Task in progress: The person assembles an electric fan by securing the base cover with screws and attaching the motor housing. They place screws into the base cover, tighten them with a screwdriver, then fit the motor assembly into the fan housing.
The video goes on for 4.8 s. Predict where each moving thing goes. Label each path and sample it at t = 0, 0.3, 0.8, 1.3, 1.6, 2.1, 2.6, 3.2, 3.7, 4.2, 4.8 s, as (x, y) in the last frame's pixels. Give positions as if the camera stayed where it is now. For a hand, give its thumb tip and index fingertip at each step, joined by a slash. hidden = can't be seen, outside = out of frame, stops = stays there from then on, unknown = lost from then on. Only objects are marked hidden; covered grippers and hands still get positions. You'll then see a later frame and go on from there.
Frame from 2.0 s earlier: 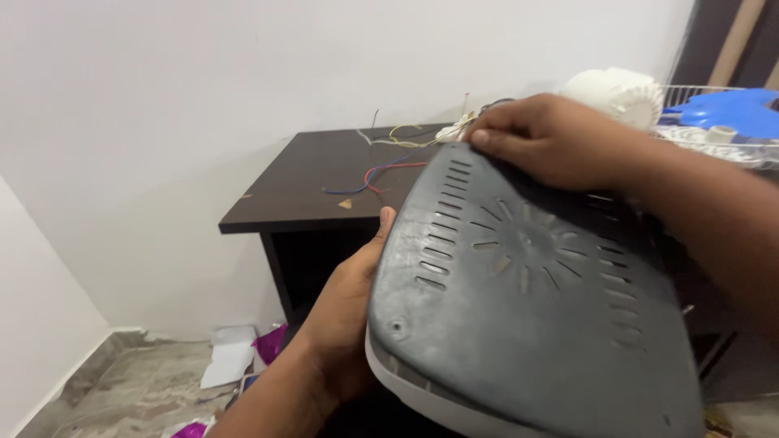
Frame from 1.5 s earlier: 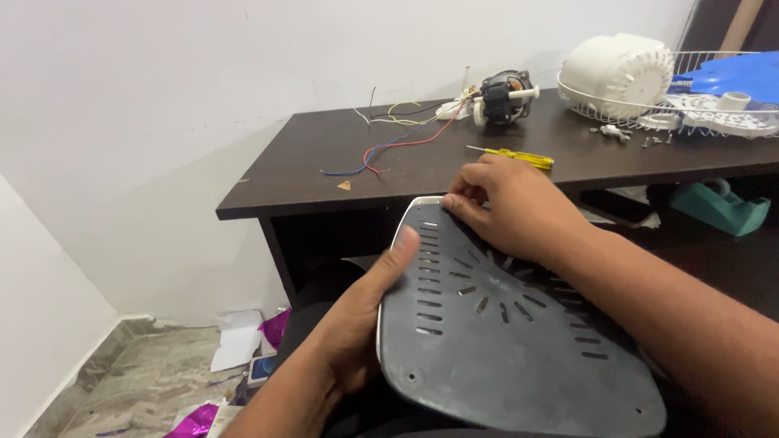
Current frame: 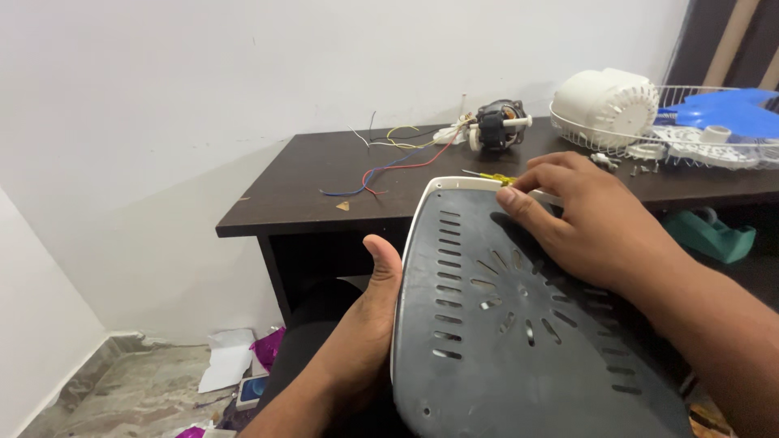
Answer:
white plastic fan base: (453, 183) (406, 304) (403, 333) (390, 343) (380, 390) hidden hidden (407, 414) (416, 426) stops
black vented base cover: (529, 314) (539, 305) (535, 316) (535, 287) (516, 288) (503, 270) (510, 298) (496, 309) (499, 328) (482, 329) (500, 329)
left hand: (373, 240)/(472, 265) (388, 245)/(475, 277) (414, 261)/(463, 289) (392, 231)/(463, 257) (446, 265)/(458, 272) (419, 250)/(444, 244) (435, 255)/(451, 281) (422, 253)/(458, 279) (431, 310)/(467, 324) (427, 306)/(465, 319) (424, 311)/(462, 320)
right hand: (498, 197)/(520, 197) (515, 181)/(538, 182) (509, 181)/(530, 184) (605, 235)/(589, 249) (582, 229)/(574, 252) (629, 259)/(586, 274) (602, 216)/(590, 237) (572, 303)/(564, 321) (557, 320)/(579, 358) (489, 344)/(482, 290) (637, 183)/(643, 170)

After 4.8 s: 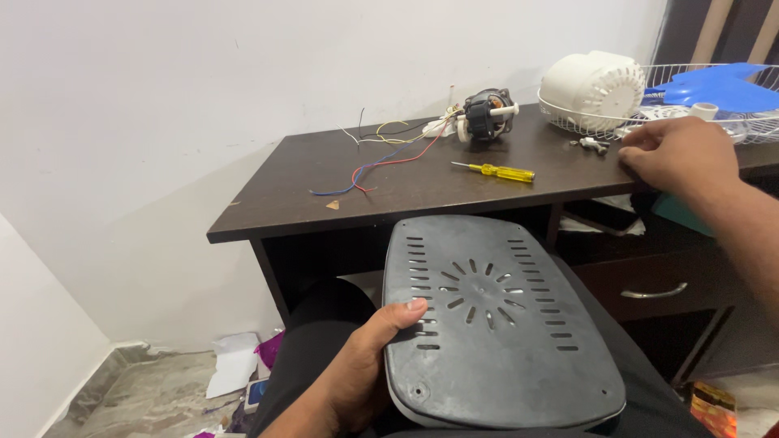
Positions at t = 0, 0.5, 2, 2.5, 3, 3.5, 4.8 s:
white plastic fan base: (414, 416) (413, 413) (450, 347) (443, 343) (441, 341) (443, 339) (426, 362)
black vented base cover: (493, 316) (492, 313) (516, 340) (518, 339) (519, 338) (521, 336) (498, 334)
small metal screw: (622, 155) (595, 148) (409, 235) (402, 234) hidden hidden hidden
left hand: (414, 303)/(456, 310) (414, 298)/(455, 310) (428, 268)/(432, 236) (416, 263)/(427, 231) (410, 263)/(430, 230) (411, 263)/(428, 233) (378, 232)/(421, 232)
right hand: (628, 160)/(634, 147) (611, 142)/(619, 147) (421, 237)/(417, 226) (418, 239)/(406, 230) (408, 239)/(424, 240) (412, 237)/(419, 231) (372, 268)/(384, 260)

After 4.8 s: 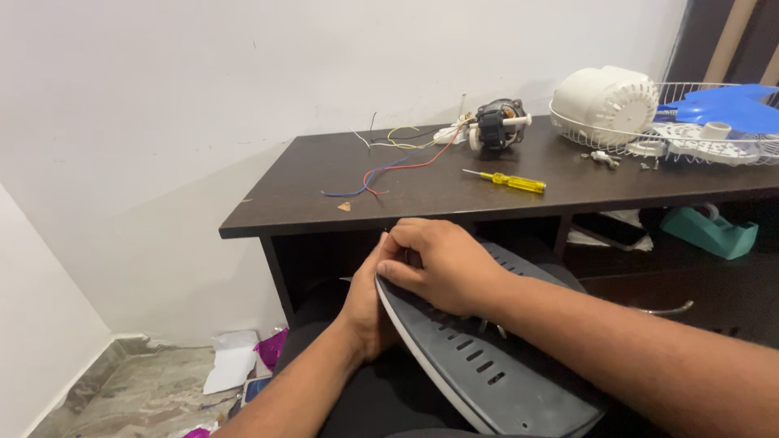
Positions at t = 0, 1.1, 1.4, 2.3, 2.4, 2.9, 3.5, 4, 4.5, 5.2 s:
black vented base cover: (499, 341) (482, 325) (481, 323) (482, 325) (482, 324) (485, 323) stops
small metal screw: hidden (365, 394) (366, 391) (366, 395) (367, 394) (372, 390) (377, 388) (378, 388) (377, 391) (383, 397)
small metal screw: hidden hidden hidden hidden hidden hidden (657, 154) (664, 148) (558, 227) (557, 233)
left hand: (384, 233)/(426, 235) (373, 266)/(414, 280) (377, 267)/(412, 278) (378, 272)/(410, 281) (378, 271)/(410, 281) (377, 271)/(416, 285) (378, 270)/(414, 284) (381, 274)/(412, 284) (387, 282)/(410, 273) (388, 292)/(412, 262)
right hand: (378, 268)/(389, 261) (649, 166)/(663, 167) (647, 172)/(661, 169) (645, 172)/(651, 175) (647, 165)/(657, 167) (665, 154)/(671, 163) (671, 157)/(666, 155) (675, 145)/(679, 148) (568, 234)/(570, 224) (565, 243)/(572, 241)

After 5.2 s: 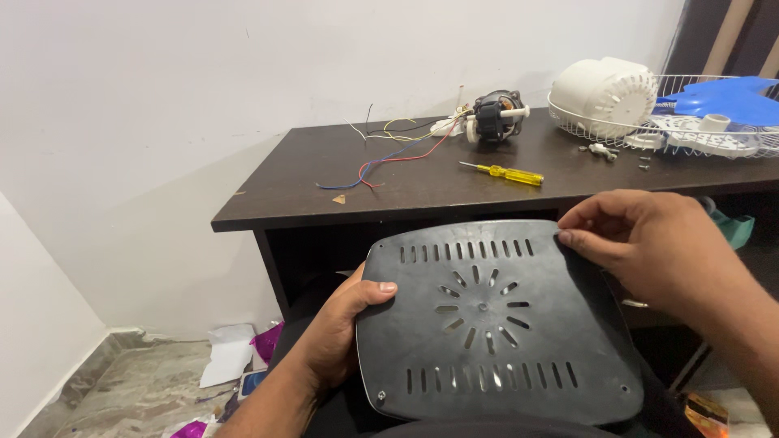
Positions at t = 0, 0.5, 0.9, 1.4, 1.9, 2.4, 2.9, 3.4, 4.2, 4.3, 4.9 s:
small metal screw: (381, 395) (383, 396) (384, 394) (385, 393) (386, 391) (387, 391) (388, 390) (387, 390) (386, 389) (390, 391) (399, 392)
small metal screw: (643, 167) (643, 167) (643, 167) (643, 167) (643, 167) (643, 167) (643, 167) (643, 167) (480, 202) (429, 227) (376, 246)
right hand: (567, 240)/(573, 238) (575, 240)/(574, 232) (570, 242)/(568, 242) (558, 239)/(568, 227) (554, 238)/(569, 229) (560, 236)/(566, 226) (556, 237)/(567, 233) (665, 165)/(680, 154) (497, 207)/(495, 206) (439, 228)/(438, 218) (392, 248)/(389, 235)

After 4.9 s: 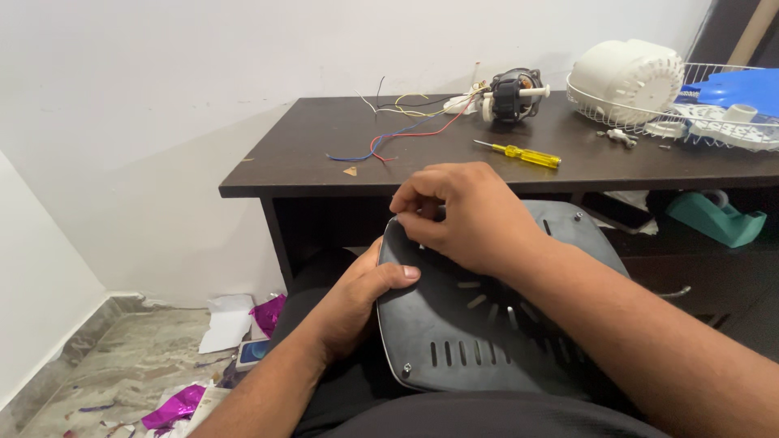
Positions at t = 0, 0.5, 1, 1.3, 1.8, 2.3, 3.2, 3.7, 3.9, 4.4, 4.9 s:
small metal screw: (407, 367) (406, 366) (403, 362) (404, 362) (402, 363) (402, 363) (403, 361) (394, 361) stops
left hand: (410, 273)/(426, 238) (409, 271)/(425, 237) (407, 270)/(427, 235) (408, 270)/(426, 238) (406, 274)/(424, 235) (406, 273)/(424, 239) (405, 272)/(424, 239) (396, 270)/(403, 212) (391, 245)/(412, 217) (377, 236)/(416, 234) (366, 240)/(409, 259)
right hand: (407, 222)/(404, 209) (408, 225)/(403, 213) (405, 224)/(402, 204) (402, 227)/(413, 215) (409, 226)/(416, 222) (402, 227)/(411, 216) (398, 219)/(407, 214) (711, 121)/(694, 129) (683, 153)/(690, 148) (673, 162)/(688, 156) (668, 156)/(672, 152)

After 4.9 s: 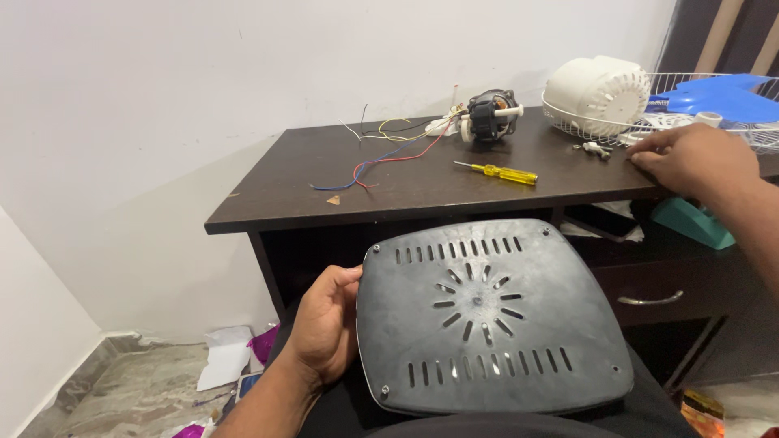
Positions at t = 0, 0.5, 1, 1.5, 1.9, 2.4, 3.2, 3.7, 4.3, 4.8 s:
white plastic fan base: hidden hidden (474, 403) (485, 392) (488, 401) (488, 404) (486, 407) (447, 406) hidden hidden
black vented base cover: (487, 314) (490, 312) (482, 309) (496, 302) (507, 305) (504, 308) stops
small metal screw: (385, 389) (386, 384) (375, 370) (394, 354) (412, 367) (411, 376) (408, 382) (406, 382) (405, 383) (406, 390)
small metal screw: (545, 231) (549, 232) (544, 235) (557, 237) (564, 236) (559, 234) (557, 233) (551, 231) stops
small metal screw: (376, 248) (380, 245) (379, 242) (396, 235) (401, 238) (396, 240) (393, 242) (388, 242) (386, 243) (383, 250)
small metal screw: (629, 155) (631, 208) (633, 300) (621, 358) (637, 356) (632, 360) (633, 363) (625, 357) (629, 355) (624, 361)
left hand: (354, 267)/(397, 283) (384, 274)/(416, 286) (382, 269)/(416, 284) (399, 257)/(430, 267) (408, 260)/(437, 271) (403, 264)/(434, 277) (401, 267)/(431, 282) (397, 269)/(430, 281) (396, 271)/(418, 259) (362, 260)/(397, 243)
right hand: (642, 164)/(646, 160) (653, 159)/(667, 166) (657, 319)/(646, 309) (634, 363)/(631, 356) (649, 362)/(645, 357) (641, 361)/(639, 357) (634, 364)/(651, 361) (629, 367)/(642, 365) (641, 257)/(646, 272) (513, 174)/(528, 169)

